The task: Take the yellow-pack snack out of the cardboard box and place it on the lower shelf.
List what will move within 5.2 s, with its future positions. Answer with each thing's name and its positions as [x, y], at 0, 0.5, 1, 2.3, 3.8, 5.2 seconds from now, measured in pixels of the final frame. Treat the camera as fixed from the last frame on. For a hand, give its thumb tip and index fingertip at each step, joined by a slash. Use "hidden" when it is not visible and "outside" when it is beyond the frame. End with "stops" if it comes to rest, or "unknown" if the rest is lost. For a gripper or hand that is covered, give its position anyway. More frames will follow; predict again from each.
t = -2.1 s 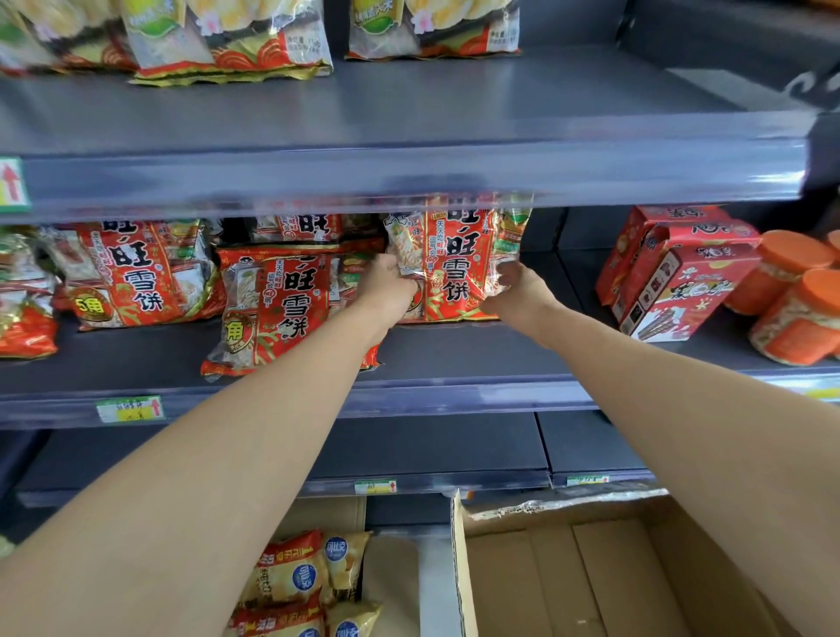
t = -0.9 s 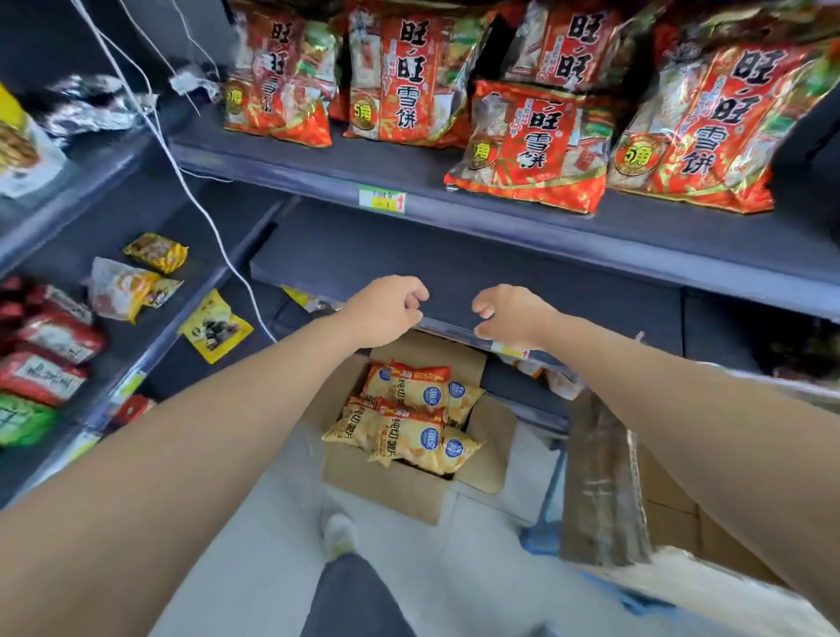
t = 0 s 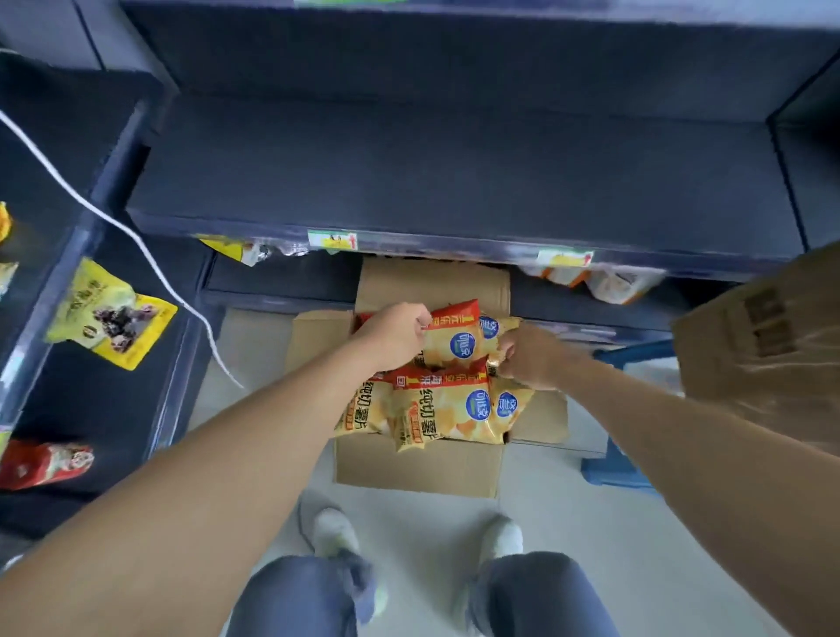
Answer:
yellow potato chip bag: [446, 338] [445, 338] [436, 340] [315, 130] [298, 49] [285, 63]
yellow potato chip bag: [442, 407] [446, 405] [455, 397] [396, 172] [378, 63] [376, 73]
left hand: [427, 334]/[433, 322] [444, 354]/[446, 310] [437, 356]/[439, 322] [311, 136]/[280, 120] [295, 95]/[274, 62] [308, 117]/[307, 96]
right hand: [491, 365]/[496, 361] [467, 379]/[481, 372] [473, 352]/[487, 358] [362, 107]/[364, 86] [388, 94]/[410, 56] [383, 144]/[388, 124]

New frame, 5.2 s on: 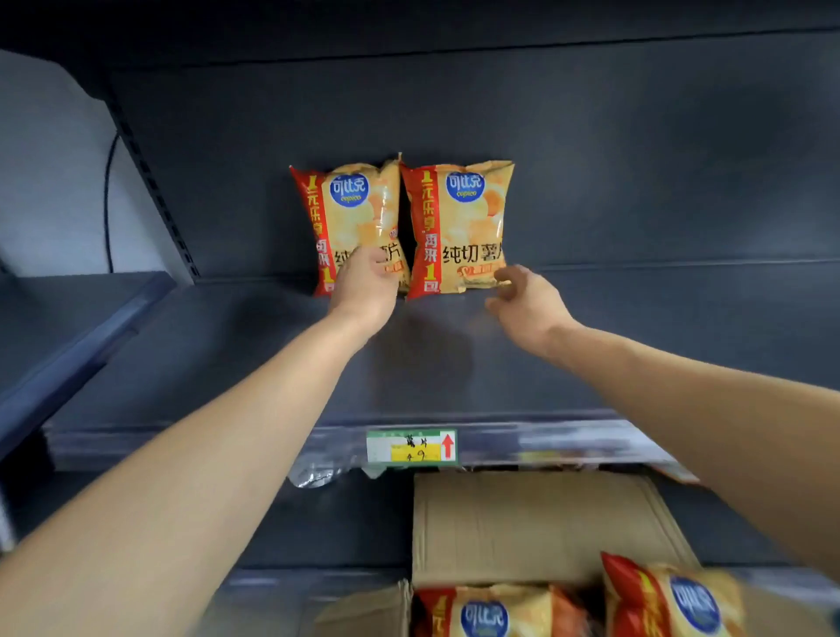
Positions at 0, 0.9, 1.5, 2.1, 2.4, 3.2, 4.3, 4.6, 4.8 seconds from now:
yellow potato chip bag: [352, 223] [345, 173] stops
yellow potato chip bag: [488, 613] outside outside outside [574, 496] [344, 270] [347, 250] [340, 267] [360, 334]
yellow potato chip bag: [669, 600] outside outside [753, 615] [742, 456] [465, 282] [470, 260] [477, 277] [477, 277]
left hand: [385, 269]/[381, 250] outside/[454, 604] outside/[451, 596] [574, 602]/[501, 523] [554, 451]/[477, 388] [337, 275]/[299, 240] [350, 312]/[296, 266] [408, 318]/[388, 281] [515, 418]/[513, 392]
right hand: [491, 295]/[489, 275] [662, 632]/[727, 625] outside outside/[721, 561] [736, 494]/[709, 423] [469, 306]/[512, 255] [471, 311]/[528, 273] [523, 333]/[545, 297] [583, 413]/[583, 388]

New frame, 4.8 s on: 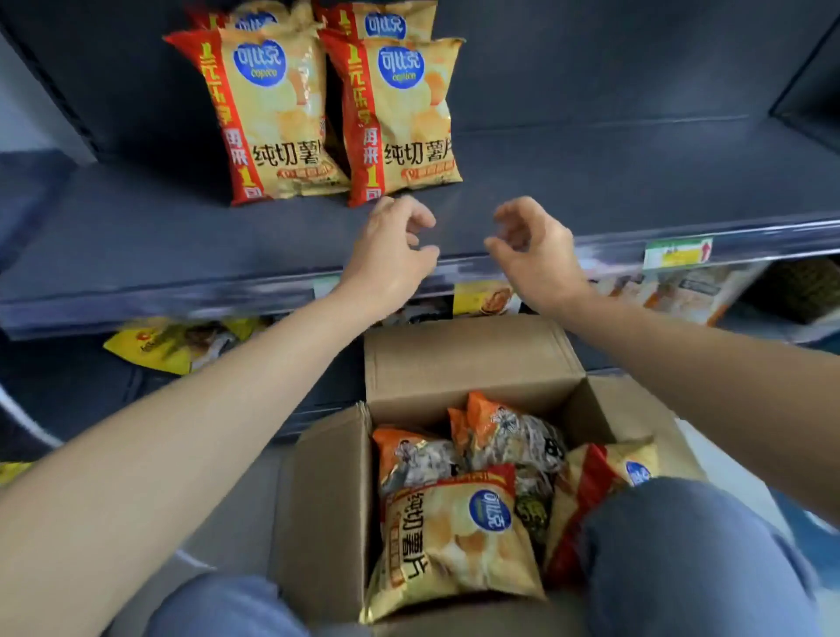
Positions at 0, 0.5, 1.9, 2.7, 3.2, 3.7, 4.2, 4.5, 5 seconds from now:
yellow potato chip bag: [450, 541] [454, 546] [476, 447] [253, 109] [286, 172] [256, 136] [250, 139] [248, 135] [258, 158]
yellow potato chip bag: [597, 499] [607, 517] [603, 428] [419, 105] [415, 129] [408, 124] [411, 129] [409, 130] [403, 118]
left hand: [433, 243]/[431, 223] [473, 485]/[478, 451] [464, 376]/[464, 379] [145, 69]/[161, 63] [303, 186]/[239, 146] [264, 183]/[200, 129] [259, 190]/[187, 162] [253, 183]/[181, 154] [348, 242]/[319, 219]
right hand: [489, 238]/[490, 219] [589, 453]/[564, 433] [585, 349]/[595, 352] outside/[461, 20] [399, 138]/[502, 26] [391, 178]/[440, 109] [408, 191]/[451, 143] [410, 185]/[452, 147] [427, 221]/[459, 236]

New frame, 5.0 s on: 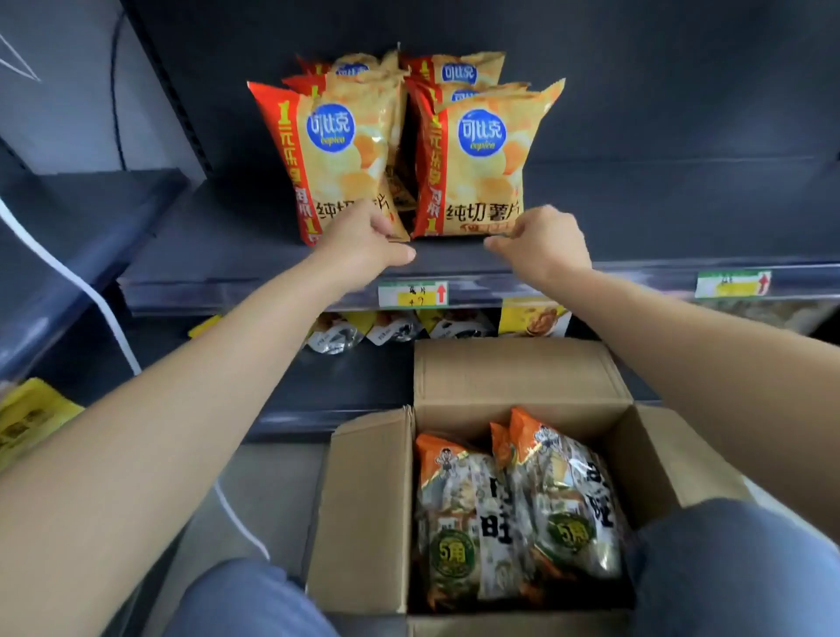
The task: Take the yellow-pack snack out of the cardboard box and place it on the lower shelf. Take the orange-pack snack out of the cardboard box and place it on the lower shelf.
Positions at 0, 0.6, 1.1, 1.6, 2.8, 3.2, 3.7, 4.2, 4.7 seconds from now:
orange rice cracker pack: [564, 496] [573, 495] [587, 491] [605, 389] [692, 105] [670, 94] [672, 125] stops
orange rice cracker pack: [504, 453] [504, 453] [504, 453] [504, 453] [504, 453] [504, 453] [504, 453] [504, 453] [578, 502]
left hand: [416, 249]/[392, 228] [518, 458]/[505, 453] [561, 456]/[563, 444] [592, 341]/[612, 323] [643, 112]/[613, 77] [614, 105]/[574, 86] [646, 161]/[651, 143] [532, 423]/[520, 418] [552, 445]/[527, 446]
right hand: [486, 235]/[514, 251] [581, 454]/[602, 458] [609, 450]/[618, 467] [677, 361]/[653, 407] [740, 82]/[749, 76] [730, 107]/[747, 78] [700, 164]/[691, 156] [568, 419]/[561, 424] [597, 461]/[602, 471]

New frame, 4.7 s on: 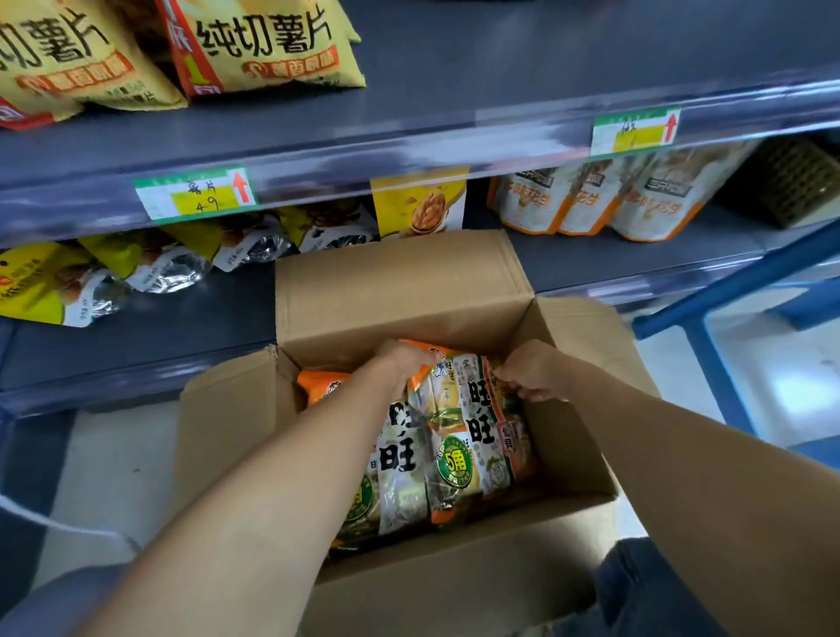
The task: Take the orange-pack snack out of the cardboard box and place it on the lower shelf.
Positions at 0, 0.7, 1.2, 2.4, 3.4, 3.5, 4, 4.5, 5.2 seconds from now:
orange rice cracker pack: [466, 427] [394, 385] [537, 104] outside outside stops
orange rice cracker pack: [383, 466] [383, 466] [383, 466] [383, 466] [383, 466] [383, 466] [418, 440] [419, 414] outside
left hand: [445, 364]/[422, 367] [390, 298]/[386, 275] [448, 36]/[436, 28] outside [401, 330]/[394, 322] [386, 364]/[373, 357] [384, 397]/[365, 399] [411, 325]/[414, 328] outside
right hand: [496, 371]/[504, 379] [494, 327]/[505, 331] [611, 63]/[605, 97] outside [433, 294]/[443, 310] [441, 336]/[447, 343] [464, 385]/[476, 410] [484, 321]/[492, 351] outside

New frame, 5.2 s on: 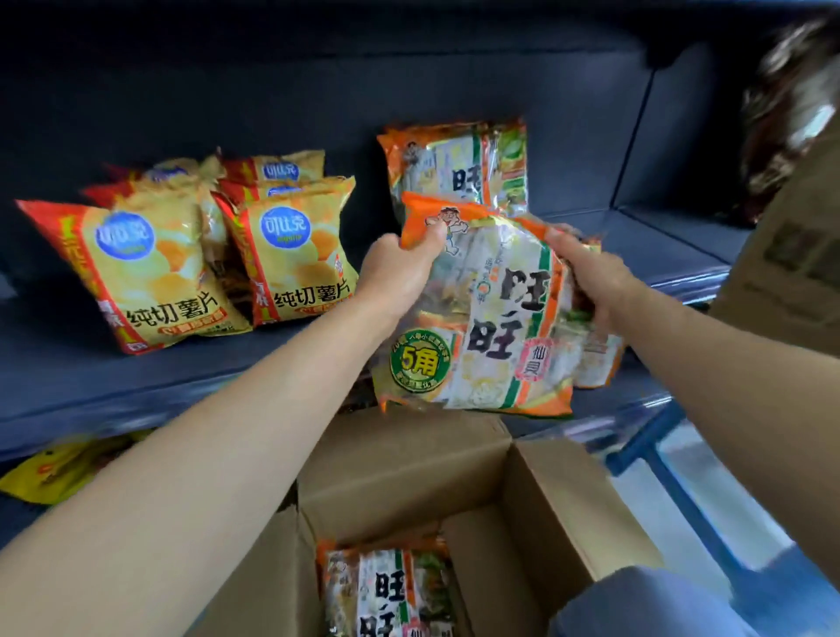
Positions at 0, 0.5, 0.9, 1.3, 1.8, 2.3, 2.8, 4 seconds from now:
orange rice cracker pack: [483, 309] [487, 198] [479, 213] [475, 212] [467, 219] stops
orange rice cracker pack: [390, 591] [390, 591] [390, 591] [390, 591] [390, 591] [390, 591] [386, 617] [444, 439]
left hand: [443, 220]/[432, 249] [447, 203]/[378, 169] [437, 230]/[388, 191] [436, 239]/[399, 210] [444, 306]/[437, 297] [374, 555]/[358, 551] [364, 590]/[353, 585] [425, 394]/[422, 396]
right hand: [543, 233]/[548, 261] [529, 128]/[558, 135] [500, 231]/[513, 215] [508, 220]/[532, 208] [461, 296]/[461, 304] [432, 532]/[441, 532] [419, 595]/[418, 606] [513, 457]/[512, 436]

